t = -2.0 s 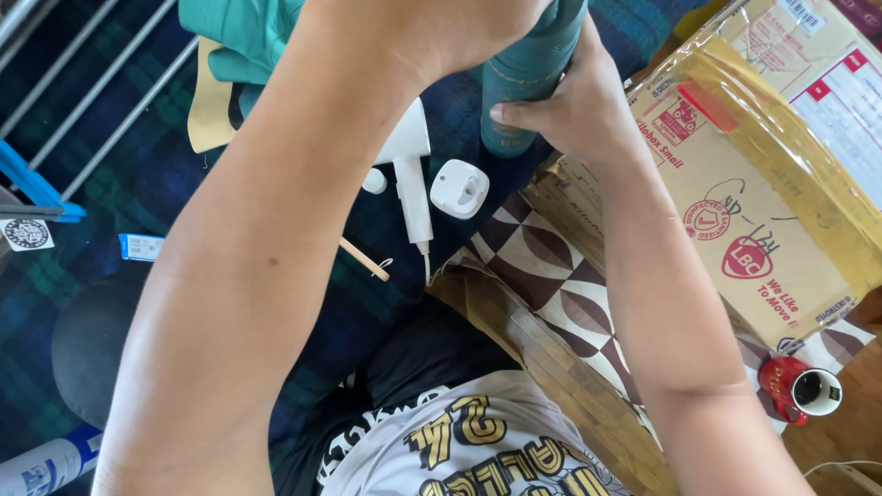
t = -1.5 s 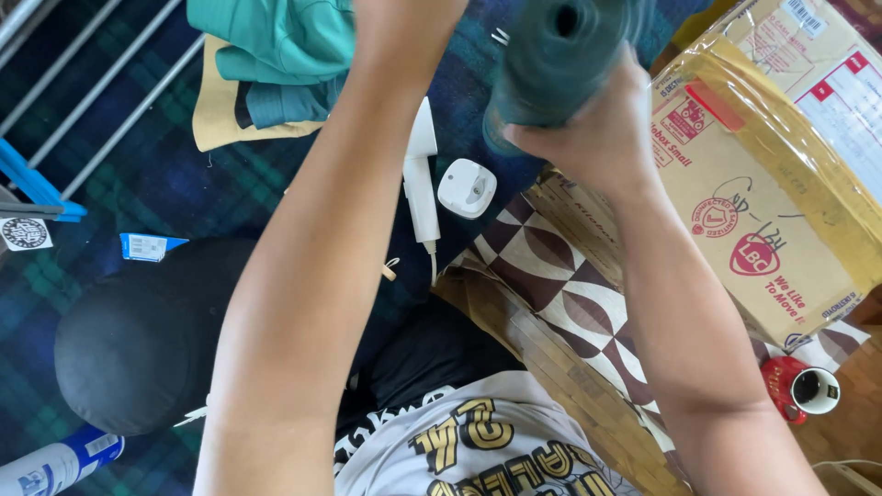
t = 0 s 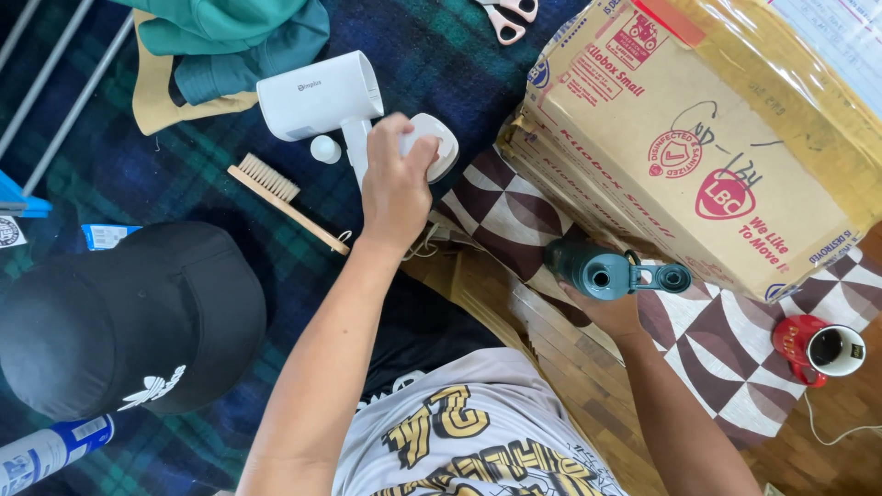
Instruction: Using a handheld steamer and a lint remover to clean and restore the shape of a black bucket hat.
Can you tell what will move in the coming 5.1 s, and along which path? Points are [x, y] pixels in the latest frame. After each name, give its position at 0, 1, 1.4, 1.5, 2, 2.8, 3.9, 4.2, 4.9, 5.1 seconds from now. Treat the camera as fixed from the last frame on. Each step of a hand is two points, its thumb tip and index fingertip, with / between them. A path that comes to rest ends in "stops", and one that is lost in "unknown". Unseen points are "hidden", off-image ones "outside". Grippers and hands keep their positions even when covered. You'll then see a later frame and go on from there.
teal flip-top water bottle: [584, 267] [585, 267] [580, 264] [581, 267] [583, 275] [564, 280] stops
white steamer water tank: [431, 146] [448, 130] [455, 137] [476, 158] [513, 213] [509, 211] [503, 209] stops
left hand: [433, 151]/[427, 156] [447, 143]/[442, 148] [467, 168]/[446, 158] [486, 185]/[463, 175] [514, 239]/[502, 226] [507, 229]/[497, 225] [500, 224]/[491, 224] stops
right hand: [557, 273]/[583, 265] [561, 289]/[585, 233] [554, 283]/[574, 239] [549, 280]/[574, 248] [558, 292]/[595, 267] [541, 300]/[580, 260] [539, 302]/[583, 260] [538, 302]/[581, 261] [538, 306]/[585, 267] [537, 306]/[583, 268]

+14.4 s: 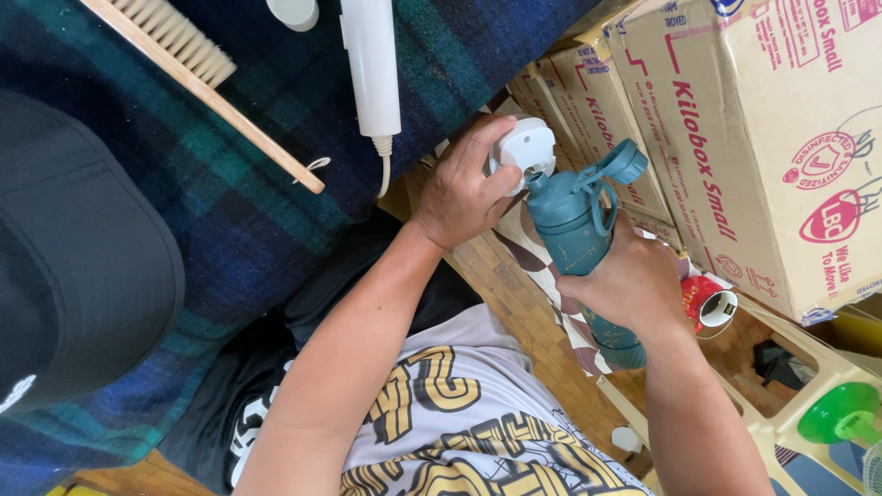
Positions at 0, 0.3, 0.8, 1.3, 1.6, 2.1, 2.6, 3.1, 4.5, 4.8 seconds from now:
teal flip-top water bottle: [582, 256] [581, 256] [578, 255] [572, 253] [572, 251] [574, 250] [577, 249] [576, 248] [569, 239] [584, 241]
right hand: [559, 284]/[606, 236] [558, 285]/[605, 235] [555, 284]/[605, 233] [554, 282]/[604, 233] [553, 280]/[604, 231] [559, 283]/[604, 233] [563, 284]/[603, 233] [562, 283]/[603, 232] [549, 270]/[592, 218] [547, 257]/[579, 225]

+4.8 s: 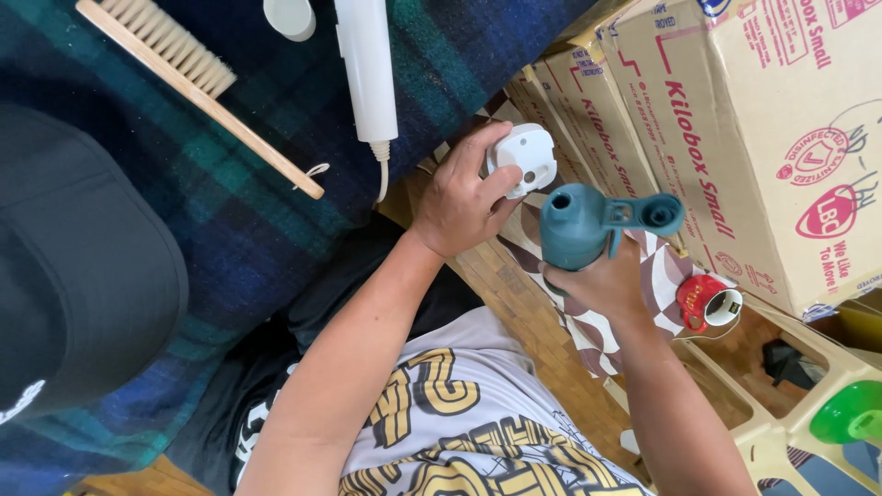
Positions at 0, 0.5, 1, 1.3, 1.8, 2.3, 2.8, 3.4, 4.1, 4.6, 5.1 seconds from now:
teal flip-top water bottle: [573, 242] [593, 220] [604, 214] [646, 238] [646, 238] [646, 238] [646, 238] [646, 238] [646, 238] [689, 242] [676, 246]
white steamer water tank: [522, 158] [510, 155] [512, 155] [515, 150] [511, 148] [509, 132] [505, 115] [506, 84] [500, 22] stops
left hand: [524, 184]/[513, 176] [516, 187]/[507, 176] [521, 189]/[516, 171] [526, 187]/[525, 158] [528, 185]/[519, 147] [533, 170]/[514, 126] [528, 155]/[506, 100] [523, 120]/[497, 53] [588, 146]/[571, 71] [633, 248]/[690, 205] [627, 234]/[668, 233]
right hand: [547, 260]/[579, 227] [541, 207]/[570, 188] [537, 217]/[568, 198] [511, 256]/[525, 244] [524, 161]/[551, 123] [521, 138]/[567, 85] [513, 129]/[562, 74] [539, 112]/[561, 74] [612, 262]/[654, 254] [627, 238]/[690, 213] [609, 239]/[684, 191]

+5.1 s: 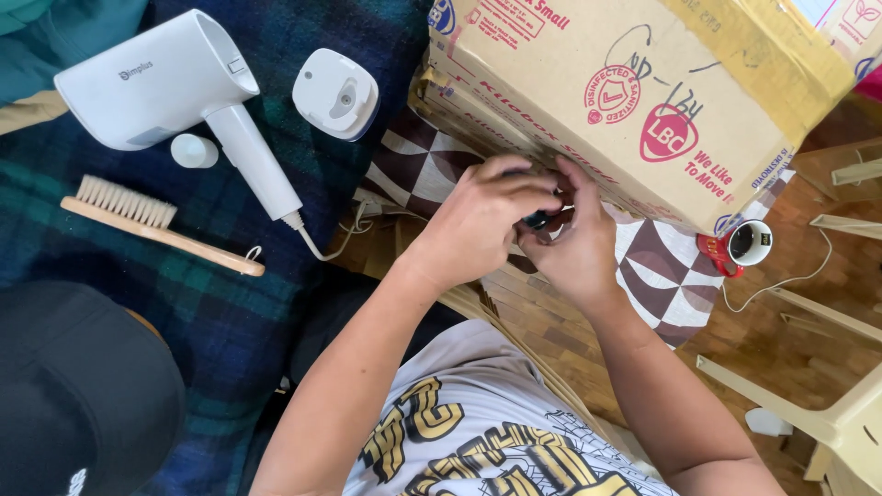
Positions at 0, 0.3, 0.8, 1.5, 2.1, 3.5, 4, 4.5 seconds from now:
teal flip-top water bottle: [537, 215] [539, 200] [545, 195] [479, 192] [520, 199] stops
white steamer water tank: [335, 95] [335, 95] [335, 95] [335, 95] [335, 95] [351, 89] [348, 73] [341, 109]
white handheld steamer: [176, 91] [176, 91] [176, 91] [176, 91] [176, 91] [190, 77] [187, 91] [177, 137]
left hand: [522, 217]/[552, 203] [536, 223]/[535, 202] [536, 217]/[529, 190] [536, 199]/[537, 185] [329, 222]/[300, 166] [179, 146]/[163, 13] [188, 140]/[161, 30] [197, 164]/[137, 65]
right hand: [525, 224]/[565, 159] [527, 226]/[556, 162] [540, 209]/[550, 155] [528, 216]/[550, 159] [364, 189]/[404, 100] [368, 117]/[343, 48] [374, 107]/[344, 48] [354, 178]/[355, 45]

